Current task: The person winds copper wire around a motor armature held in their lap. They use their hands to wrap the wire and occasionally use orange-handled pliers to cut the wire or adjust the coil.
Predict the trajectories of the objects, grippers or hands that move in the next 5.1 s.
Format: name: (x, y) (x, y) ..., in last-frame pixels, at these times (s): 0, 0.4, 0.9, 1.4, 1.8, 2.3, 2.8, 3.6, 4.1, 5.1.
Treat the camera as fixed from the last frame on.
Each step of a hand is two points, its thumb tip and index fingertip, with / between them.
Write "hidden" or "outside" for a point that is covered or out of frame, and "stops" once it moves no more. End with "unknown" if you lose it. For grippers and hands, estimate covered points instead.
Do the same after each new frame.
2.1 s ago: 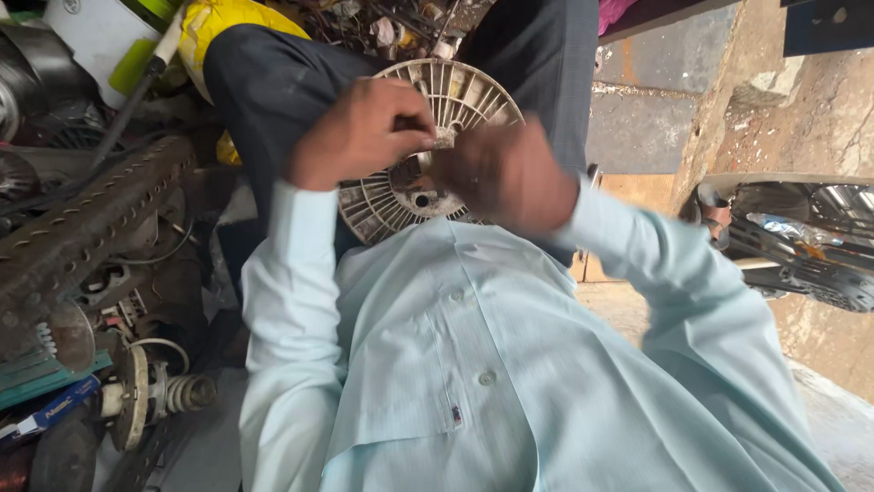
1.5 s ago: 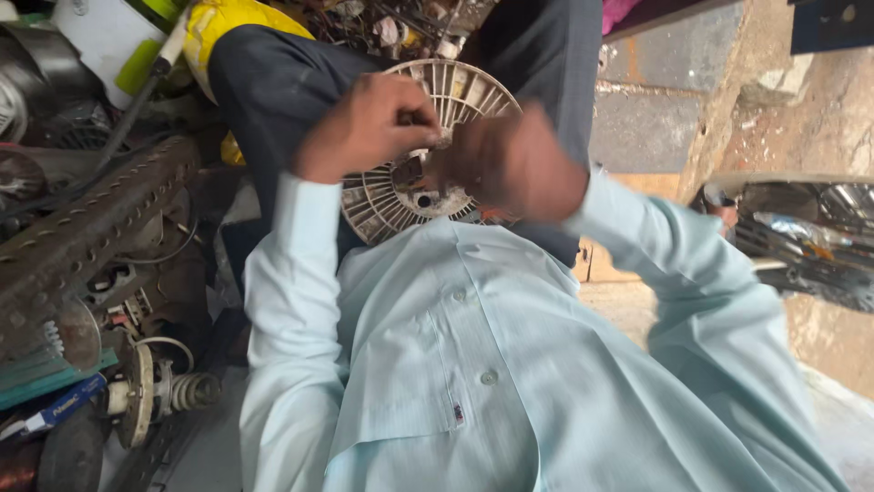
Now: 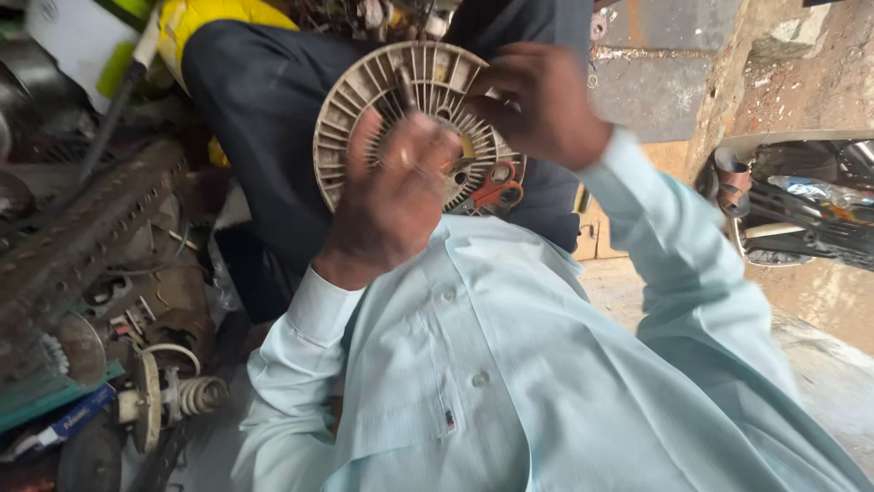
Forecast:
thin copper wire: (464, 104) (452, 175) (465, 157) (478, 137) (489, 121) hidden hidden hidden (422, 56) (509, 115)
motor armature with steel shaft: (440, 148) (423, 156) (413, 162) (436, 150) (440, 152) (437, 147) (384, 175) (412, 145) (431, 164) (429, 166)
left hand: (444, 184)/(446, 177) (396, 120)/(398, 113) (429, 123)/(414, 103) (433, 115)/(418, 116) (440, 181)/(447, 173) (419, 137)/(426, 124) (382, 156)/(385, 141) (434, 200)/(445, 179) (443, 98)/(425, 95) (442, 159)/(444, 132)
right hand: (469, 109)/(473, 97) (462, 217)/(458, 211) (437, 126)/(435, 124) (448, 45)/(448, 38) (506, 131)/(508, 120) (486, 216)/(478, 204) (417, 214)/(411, 200) (406, 125)/(406, 112) (439, 62)/(449, 46) (521, 118)/(539, 103)

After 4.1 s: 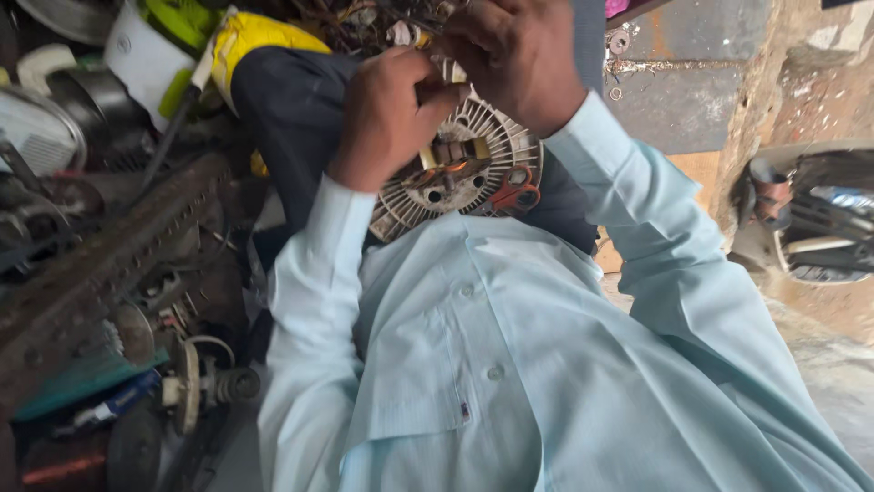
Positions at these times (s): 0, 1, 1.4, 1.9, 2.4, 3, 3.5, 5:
thin copper wire: (434, 49) (520, 96) (448, 66) (446, 115) (443, 161) (434, 169) hidden (445, 162)
motor armature with steel shaft: (448, 156) (444, 154) (431, 144) (436, 137) (432, 139) (423, 151) (436, 151) (435, 151)
left hand: (457, 89)/(440, 87) (456, 146)/(457, 120) (438, 169)/(434, 163) (425, 145)/(426, 135) (423, 107)/(421, 96) (416, 117)/(411, 108) (434, 93)/(421, 88) (417, 121)/(413, 111)
right hand: (451, 54)/(460, 37) (533, 97)/(549, 81) (452, 58)/(458, 53) (503, 178)/(499, 170) (473, 170)/(470, 164) (463, 174)/(450, 161) (446, 51)/(461, 46) (459, 180)/(453, 164)

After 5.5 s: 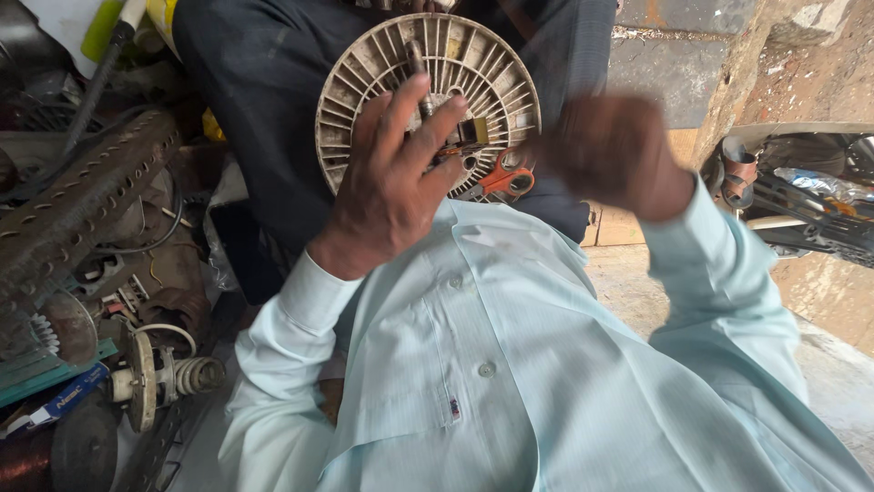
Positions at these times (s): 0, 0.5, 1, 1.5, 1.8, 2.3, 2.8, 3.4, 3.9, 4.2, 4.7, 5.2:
thin copper wire: (505, 154) (480, 107) (454, 60) hidden hidden hidden (476, 79) (471, 84) (484, 193) (496, 73) (431, 127) (504, 146)
motor armature with steel shaft: (445, 135) (435, 140) (441, 129) (449, 133) (447, 143) (452, 144) (457, 134) (453, 137) (445, 145) (450, 135) (417, 141) (459, 135)
left hand: (454, 164)/(452, 156) (436, 81)/(415, 77) (447, 152)/(448, 143) (459, 165)/(468, 151) (441, 94)/(431, 85) (444, 124)/(438, 117) (451, 159)/(454, 146) (448, 157)/(453, 142) (419, 123)/(429, 111) (437, 127)/(438, 97) (433, 110)/(433, 94) (454, 168)/(457, 165)
right hand: (529, 164)/(517, 153) (431, 39)/(439, 27) (458, 71)/(469, 58) (509, 136)/(510, 130) (447, 54)/(451, 40) (451, 56)/(453, 48) (483, 81)/(485, 70) (481, 85)/(484, 73) (500, 213)/(482, 199) (500, 93)/(498, 76) (447, 159)/(443, 141) (528, 176)/(506, 162)

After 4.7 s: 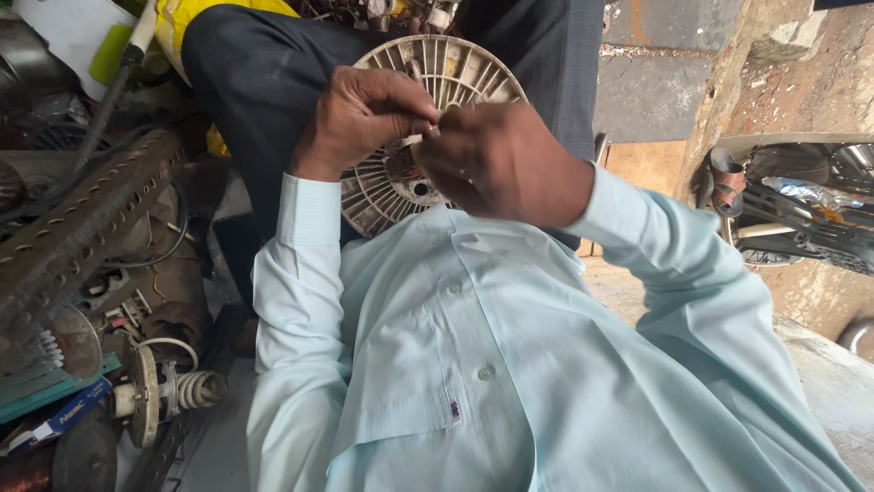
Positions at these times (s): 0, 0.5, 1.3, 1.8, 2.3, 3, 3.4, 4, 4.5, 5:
thin copper wire: (426, 139) (496, 158) (506, 104) (479, 134) (453, 164) (475, 203) (472, 173) (468, 124) (474, 207) (422, 149)
motor armature with steel shaft: (412, 153) (453, 148) (438, 146) (447, 151) (436, 149) (443, 157) (443, 149) (441, 149) (450, 151) (421, 154)
left hand: (428, 124)/(428, 109) (448, 179)/(451, 176) (447, 173)/(457, 164) (431, 142)/(435, 131) (426, 114)/(424, 104) (424, 146)/(435, 135) (444, 119)/(430, 110) (451, 180)/(447, 171) (431, 132)/(439, 125) (427, 113)/(421, 104)
right hand: (441, 171)/(438, 153) (519, 187)/(498, 174) (515, 124)/(512, 111) (491, 185)/(499, 181) (460, 182)/(460, 173) (497, 198)/(495, 187) (453, 56)/(457, 47) (473, 130)/(471, 125) (498, 203)/(490, 197) (452, 160)/(462, 155)

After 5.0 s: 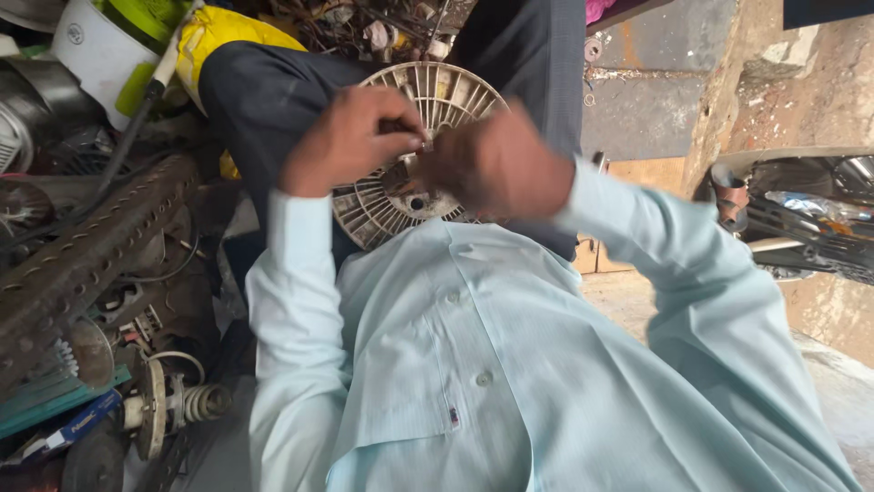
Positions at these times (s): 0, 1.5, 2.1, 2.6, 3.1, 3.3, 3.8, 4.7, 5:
thin copper wire: (415, 164) (457, 198) (499, 111) (533, 98) (522, 124) (551, 154) hidden hidden (443, 66)
motor armature with steel shaft: (415, 169) (431, 170) (443, 166) (440, 168) (437, 161) (439, 161) (446, 167) (443, 162) (443, 156)
left hand: (420, 131)/(414, 123) (416, 138)/(414, 127) (438, 143)/(441, 133) (434, 193)/(444, 179) (436, 193)/(447, 179) (438, 191)/(446, 182) (439, 138)/(422, 132) (431, 152)/(438, 141) (441, 139)/(430, 136)
right hand: (444, 174)/(453, 169) (463, 207)/(471, 206) (506, 123)/(513, 111) (542, 97)/(552, 93) (535, 129)/(538, 126) (555, 138)/(556, 136) (435, 67)/(444, 62) (485, 202)/(496, 192) (453, 63)/(466, 64)

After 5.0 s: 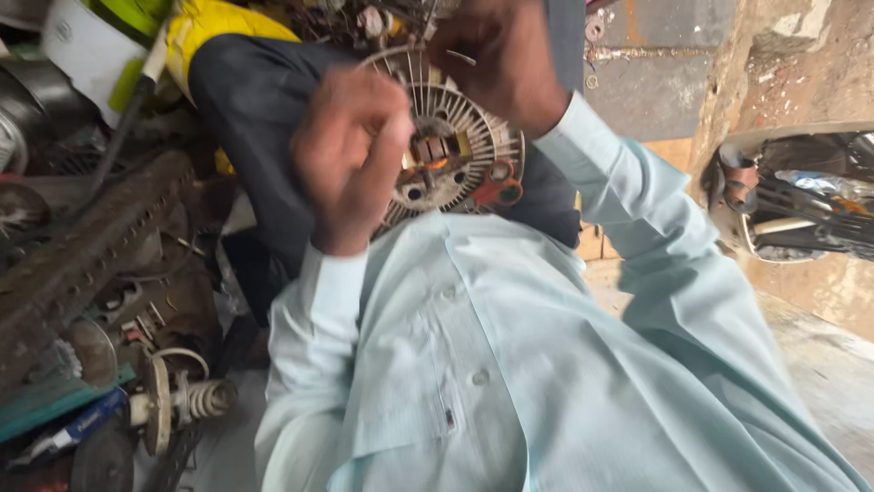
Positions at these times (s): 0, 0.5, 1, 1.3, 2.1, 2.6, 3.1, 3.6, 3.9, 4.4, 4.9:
thin copper wire: (429, 52) (455, 107) (477, 163) (415, 49) (431, 125) (434, 144) (436, 163) (439, 183) (421, 128) (405, 170) (390, 210)
motor armature with steel shaft: (430, 149) (438, 152) (432, 150) (436, 153) (424, 183) (428, 180) (407, 185) (387, 158) (405, 156) (415, 146) (375, 194)
left hand: (427, 131)/(416, 128) (433, 176)/(431, 175) (429, 163)/(426, 152) (430, 121)/(419, 109) (415, 212)/(422, 198) (399, 193)/(407, 182) (390, 156)/(384, 146) (392, 187)/(402, 183) (409, 184)/(404, 180) (421, 163)/(413, 140) (338, 161)/(338, 147)
right hand: (439, 48)/(452, 49) (461, 111)/(460, 101) (485, 177)/(480, 170) (438, 74)/(434, 68) (431, 135)/(430, 126) (463, 230)/(449, 222) (404, 109)/(408, 92) (464, 211)/(452, 195) (425, 126)/(424, 120) (471, 180)/(467, 172) (403, 236)/(407, 229)

